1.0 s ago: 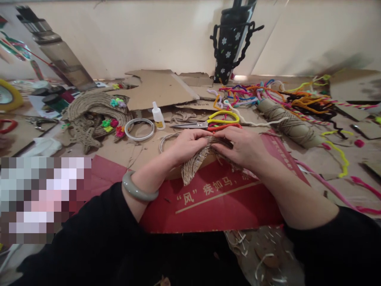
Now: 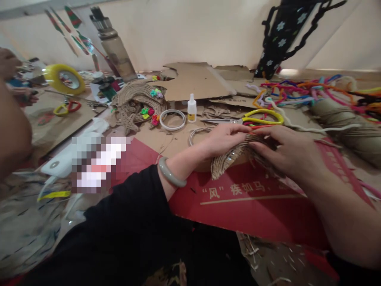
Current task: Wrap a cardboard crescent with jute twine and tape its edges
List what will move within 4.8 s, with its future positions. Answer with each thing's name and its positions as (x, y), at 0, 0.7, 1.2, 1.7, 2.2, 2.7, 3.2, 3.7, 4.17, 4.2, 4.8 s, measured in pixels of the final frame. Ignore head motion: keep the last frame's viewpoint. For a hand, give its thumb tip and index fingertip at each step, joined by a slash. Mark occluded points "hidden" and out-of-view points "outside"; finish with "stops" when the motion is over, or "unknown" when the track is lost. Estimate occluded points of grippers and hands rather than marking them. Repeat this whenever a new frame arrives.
twine-wrapped cardboard crescent: (243, 145) (251, 137) (247, 139) (254, 139) (252, 137) (251, 137) (250, 139) (256, 137) stops
left hand: (246, 137)/(257, 137) (250, 133)/(244, 141) (250, 135)/(248, 145) (255, 128)/(246, 141) (249, 132)/(241, 144) (249, 132)/(241, 144) (251, 135)/(242, 146) (248, 146)/(254, 137) (247, 145)/(254, 137) (247, 144)/(254, 137) (246, 144)/(255, 131)
right hand: (250, 141)/(250, 134) (254, 140)/(252, 128) (255, 140)/(251, 133) (266, 131)/(255, 127) (256, 139)/(251, 129) (254, 140)/(249, 129) (254, 142)/(250, 133) (257, 140)/(252, 131) (257, 139)/(249, 130) (257, 140)/(249, 131) (262, 136)/(257, 127)

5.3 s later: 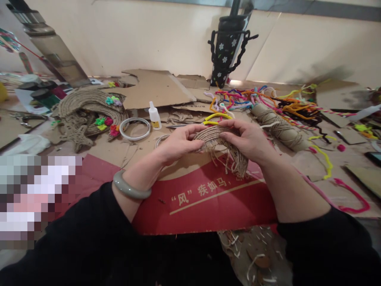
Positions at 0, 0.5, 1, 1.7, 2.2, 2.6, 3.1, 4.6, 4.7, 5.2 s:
twine-wrapped cardboard crescent: (215, 135) (217, 133) (212, 140) (208, 147) (205, 139) (204, 143) (197, 149) (188, 156) (187, 157) (186, 161)
left hand: (205, 145)/(212, 130) (205, 146)/(209, 128) (209, 144)/(209, 135) (207, 148)/(207, 139) (202, 143)/(202, 134) (207, 146)/(205, 142) (209, 143)/(205, 144) (205, 141)/(206, 140) (204, 142)/(205, 142) (204, 139)/(200, 137)
right hand: (219, 134)/(215, 127) (222, 131)/(218, 124) (216, 139)/(210, 132) (213, 145)/(202, 137) (213, 142)/(206, 132) (213, 145)/(203, 138) (212, 143)/(204, 131) (215, 140)/(208, 128) (214, 140)/(208, 130) (212, 138)/(207, 127)

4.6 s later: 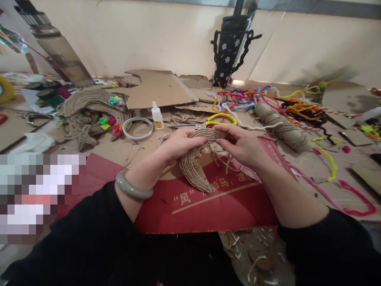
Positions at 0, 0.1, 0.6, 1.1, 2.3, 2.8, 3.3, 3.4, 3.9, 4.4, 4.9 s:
twine-wrapped cardboard crescent: (190, 156) (189, 157) (188, 161) (196, 176) (215, 160) (216, 151) (215, 142) (212, 134) (212, 132) (215, 136) (213, 136)
scissors with yellow and red handles: (207, 124) (207, 124) (207, 124) (207, 124) (213, 130) (249, 109) (241, 109) (233, 133) (228, 139) (229, 145) (228, 147)
left hand: (207, 141)/(209, 141) (207, 142)/(208, 143) (206, 139)/(202, 137) (211, 151)/(208, 149) (198, 126)/(194, 125) (195, 122)/(191, 118) (190, 117)/(187, 113) (185, 113)/(181, 109) (186, 113)/(183, 108) (190, 116)/(185, 112) (189, 114)/(185, 111)
right hand: (217, 140)/(210, 128) (217, 141)/(210, 130) (215, 139)/(210, 127) (214, 143)/(207, 133) (224, 139)/(219, 130) (254, 126)/(254, 113) (225, 137)/(226, 121) (223, 142)/(222, 126) (220, 152)/(220, 144) (217, 148)/(215, 142) (212, 149)/(213, 143)

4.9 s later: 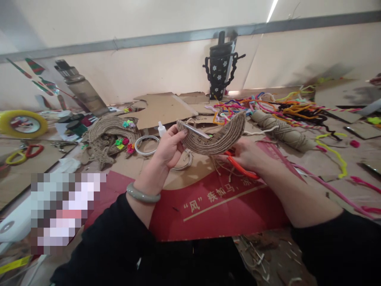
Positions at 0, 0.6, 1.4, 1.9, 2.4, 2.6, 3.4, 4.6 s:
twine-wrapped cardboard crescent: (213, 145) (213, 145) (206, 180) (202, 183) (202, 182) (201, 174) (199, 166) (206, 146)
scissors with yellow and red handles: (227, 154) (229, 154) (230, 141) (236, 137) stops
left hand: (190, 130)/(186, 127) (189, 130)/(186, 126) (203, 150)/(202, 144) (214, 157)/(210, 150) (215, 157)/(211, 151) (213, 155)/(211, 149) (211, 156)/(212, 148) (207, 152)/(208, 144)
right hand: (215, 157)/(215, 152) (214, 156)/(212, 151) (234, 144)/(233, 135) (216, 144)/(223, 156) (215, 144)/(222, 154) (217, 141)/(222, 151) (216, 148)/(217, 143) (218, 148)/(218, 140)

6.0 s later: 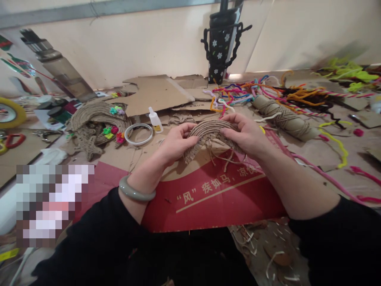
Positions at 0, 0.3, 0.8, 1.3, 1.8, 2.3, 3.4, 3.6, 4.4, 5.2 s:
twine-wrapped cardboard crescent: (211, 127) (211, 127) (213, 132) (215, 130) (217, 127) (219, 127) (221, 147) (221, 147) (218, 149) (205, 127)
left hand: (201, 140)/(203, 129) (201, 139)/(202, 128) (200, 144)/(205, 132) (200, 144)/(205, 129) (198, 140)/(202, 126) (196, 139)/(199, 125) (198, 138)/(200, 127) (199, 140)/(202, 130) (201, 131)/(201, 125) (192, 119)/(191, 119)
right hand: (218, 131)/(219, 124) (218, 131)/(220, 124) (215, 138)/(212, 126) (215, 135)/(214, 125) (219, 129)/(219, 120) (221, 128)/(220, 120) (212, 139)/(210, 130) (212, 140)/(210, 133) (208, 137)/(208, 132) (213, 108)/(214, 108)

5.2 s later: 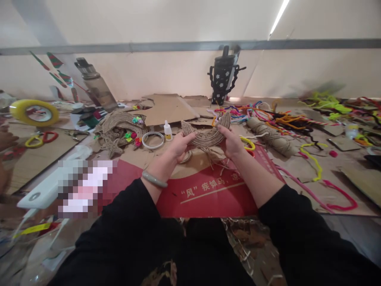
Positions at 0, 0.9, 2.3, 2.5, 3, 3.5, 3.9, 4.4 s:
twine-wrapped cardboard crescent: (207, 138) (193, 134) (199, 145) (198, 147) (199, 158) (199, 162) stops
loose jute twine strand: hidden (218, 161) (218, 161) (218, 161) (216, 137) (204, 147) (206, 143) (205, 143)
left hand: (198, 132)/(197, 132) (199, 136)/(197, 136) (206, 145)/(203, 145) (206, 141)/(200, 144) (201, 158)/(203, 159) (199, 156)/(203, 154) (193, 151)/(196, 148) (190, 141)/(192, 141)
right hand: (214, 125)/(215, 125) (215, 128)/(214, 135) (205, 136)/(210, 148) (206, 137)/(208, 148) (213, 130)/(213, 133) (208, 150)/(206, 147) (220, 139)/(214, 136) (219, 136)/(213, 135)

